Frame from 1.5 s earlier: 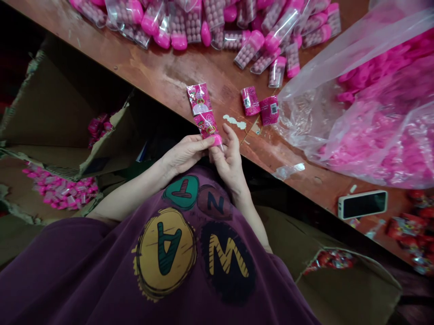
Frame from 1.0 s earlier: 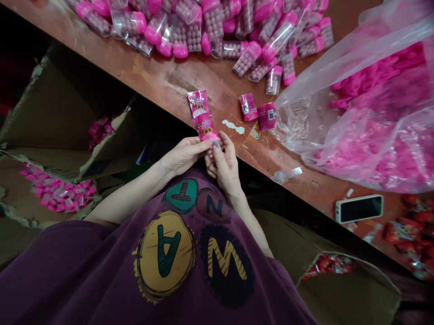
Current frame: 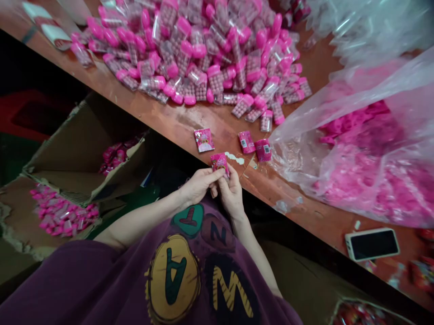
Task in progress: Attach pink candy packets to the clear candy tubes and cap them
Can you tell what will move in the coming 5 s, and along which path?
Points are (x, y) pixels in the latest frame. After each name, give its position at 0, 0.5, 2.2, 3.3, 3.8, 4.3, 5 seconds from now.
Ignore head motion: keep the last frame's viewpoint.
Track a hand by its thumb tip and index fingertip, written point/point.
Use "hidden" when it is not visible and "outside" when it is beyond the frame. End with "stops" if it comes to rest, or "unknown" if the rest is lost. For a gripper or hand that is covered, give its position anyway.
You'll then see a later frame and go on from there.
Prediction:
clear candy tube with pink cap: (220, 169) (256, 153) stops
pink printed packet sleeve: (219, 163) (256, 153) stops
clear candy tube with pink cap: hidden hidden (238, 172) (234, 179) (232, 185) (225, 184) (223, 182)
pink printed packet sleeve: (204, 140) (204, 140) (222, 169) (217, 172) (210, 167) (205, 163) (205, 164)
left hand: (228, 166)/(221, 179) (227, 162)/(228, 164) (224, 174)/(218, 180) (222, 170)/(218, 179) (213, 163)/(207, 172) (207, 156)/(201, 169) (207, 157)/(201, 170)
right hand: (218, 174)/(222, 162) (257, 161)/(266, 154) (222, 173)/(227, 160) (219, 176)/(227, 168) (232, 175)/(226, 175) (232, 175)/(222, 168) (216, 182)/(225, 170)

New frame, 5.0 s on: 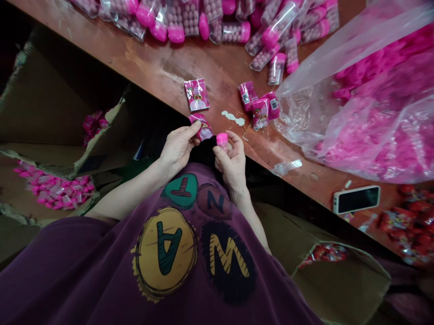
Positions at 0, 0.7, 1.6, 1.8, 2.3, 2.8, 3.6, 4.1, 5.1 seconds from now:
clear candy tube with pink cap: (222, 145) (218, 142) (213, 142) (213, 141) (212, 143) (210, 141) (211, 135) (242, 103) (242, 103)
pink printed packet sleeve: (201, 126) (201, 126) (203, 121) (203, 119) (205, 122) (206, 126) (210, 129) (242, 103) (242, 103)
left hand: (203, 116)/(197, 132) (204, 118)/(200, 131) (215, 123)/(211, 136) (216, 123)/(212, 135) (219, 129)/(214, 138) (217, 131)/(213, 139) (221, 131)/(211, 149) (228, 125)/(228, 133) (200, 99)/(203, 100)
right hand: (214, 145)/(224, 133) (215, 142)/(225, 130) (208, 143)/(216, 136) (206, 147)/(216, 136) (207, 147)/(212, 139) (213, 145)/(222, 136) (213, 142)/(217, 134) (257, 109)/(271, 100) (221, 94)/(229, 71)

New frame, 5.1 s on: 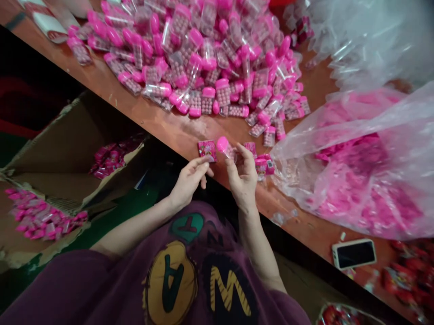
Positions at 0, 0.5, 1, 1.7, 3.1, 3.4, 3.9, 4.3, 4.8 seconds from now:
clear candy tube with pink cap: (228, 150) (224, 186) (206, 164) (210, 186) (230, 195) (227, 205) (221, 200) stops
pink printed packet sleeve: (207, 151) (207, 151) (207, 151) (202, 167) (212, 188) (208, 183) stops
left hand: (210, 162)/(211, 160) (206, 168)/(210, 170) (194, 165)/(198, 167) (203, 166)/(201, 173) (215, 181)/(210, 190) (210, 175)/(204, 184) (211, 177)/(206, 187) (209, 177)/(204, 187) (211, 179)/(208, 188)
right hand: (228, 161)/(234, 145) (216, 184)/(223, 180) (207, 162)/(206, 147) (206, 180)/(205, 169) (221, 185)/(218, 190) (223, 197)/(219, 194) (222, 195)/(219, 193) (223, 195)/(223, 191) (219, 196)/(219, 194)

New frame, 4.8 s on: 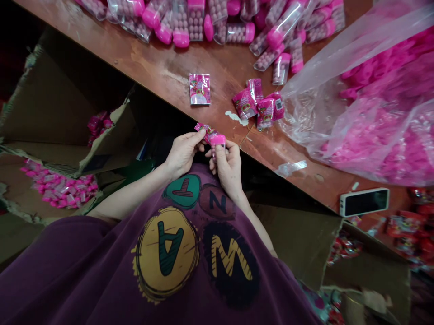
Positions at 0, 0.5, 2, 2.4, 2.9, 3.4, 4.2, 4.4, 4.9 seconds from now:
clear candy tube with pink cap: (218, 148) (216, 147) (216, 138) (215, 134) (232, 125) (278, 73) stops
pink printed packet sleeve: (205, 132) (206, 126) (214, 132) (214, 129) (231, 124) (278, 73) stops
clear candy tube with pink cap: (218, 8) (218, 8) (218, 8) (218, 8) (218, 8) (221, 2) (213, 52) (214, 59) (234, 85)
pink printed packet sleeve: (199, 89) (199, 89) (199, 89) (199, 89) (199, 89) (199, 89) (199, 89) (199, 89) (198, 98)
left hand: (208, 127)/(206, 139) (209, 124)/(207, 138) (227, 144)/(222, 155) (224, 128)/(218, 140) (227, 118)/(228, 136) (209, 105)/(213, 93) (205, 104)/(210, 98) (205, 105)/(209, 94) (201, 103)/(204, 109)
right hand: (218, 143)/(220, 144) (216, 142)/(217, 136) (220, 147)/(218, 134) (222, 138)/(220, 129) (232, 125)/(235, 113) (207, 8)/(201, 7) (210, 57)/(207, 37) (214, 64)/(215, 36) (227, 89)/(228, 73)

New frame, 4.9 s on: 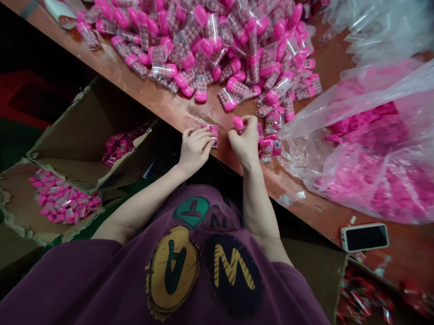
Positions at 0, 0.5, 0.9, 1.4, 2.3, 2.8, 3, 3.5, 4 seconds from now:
clear candy tube with pink cap: (239, 125) (225, 133) (234, 139) (229, 136) (243, 160) (251, 173) (247, 171) (232, 182) (227, 181)
pink printed packet sleeve: (210, 135) (211, 134) (213, 134) (210, 136) (223, 155) (228, 170) (226, 169) (219, 164) (219, 163)
left hand: (213, 139)/(214, 144) (207, 137)/(208, 136) (217, 146)/(215, 146) (211, 136)/(204, 145) (228, 158)/(218, 164) (236, 165)/(228, 174) (229, 159)/(223, 170) (220, 155)/(215, 166) (222, 156)/(217, 167)
right hand: (234, 130)/(235, 119) (216, 132)/(222, 132) (218, 134)/(227, 137) (216, 135)/(220, 132) (224, 157)/(232, 147) (234, 167)/(240, 161) (236, 167)/(242, 160) (230, 178)/(229, 177) (226, 177)/(228, 169)

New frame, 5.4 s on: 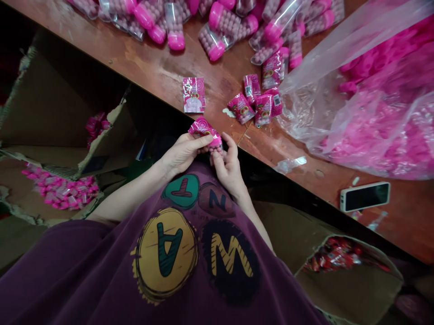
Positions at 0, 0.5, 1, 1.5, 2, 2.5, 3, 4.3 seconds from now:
clear candy tube with pink cap: (215, 146) (214, 146) (215, 146) (212, 145) (214, 147) (215, 145) (213, 142) (251, 94)
pink printed packet sleeve: (202, 128) (205, 127) (206, 127) (203, 127) (206, 129) (209, 129) (211, 130) (252, 91)
left hand: (217, 135)/(213, 138) (220, 138)/(218, 145) (217, 130)/(215, 144) (216, 134)/(214, 142) (217, 133)/(216, 143) (219, 133)/(216, 144) (218, 129)/(214, 145) (254, 81)/(249, 104)
right hand: (213, 153)/(220, 133) (213, 150)/(216, 132) (214, 148)/(218, 133) (210, 150)/(215, 130) (211, 151)/(217, 132) (215, 148)/(216, 132) (212, 150)/(216, 131) (264, 77)/(271, 67)

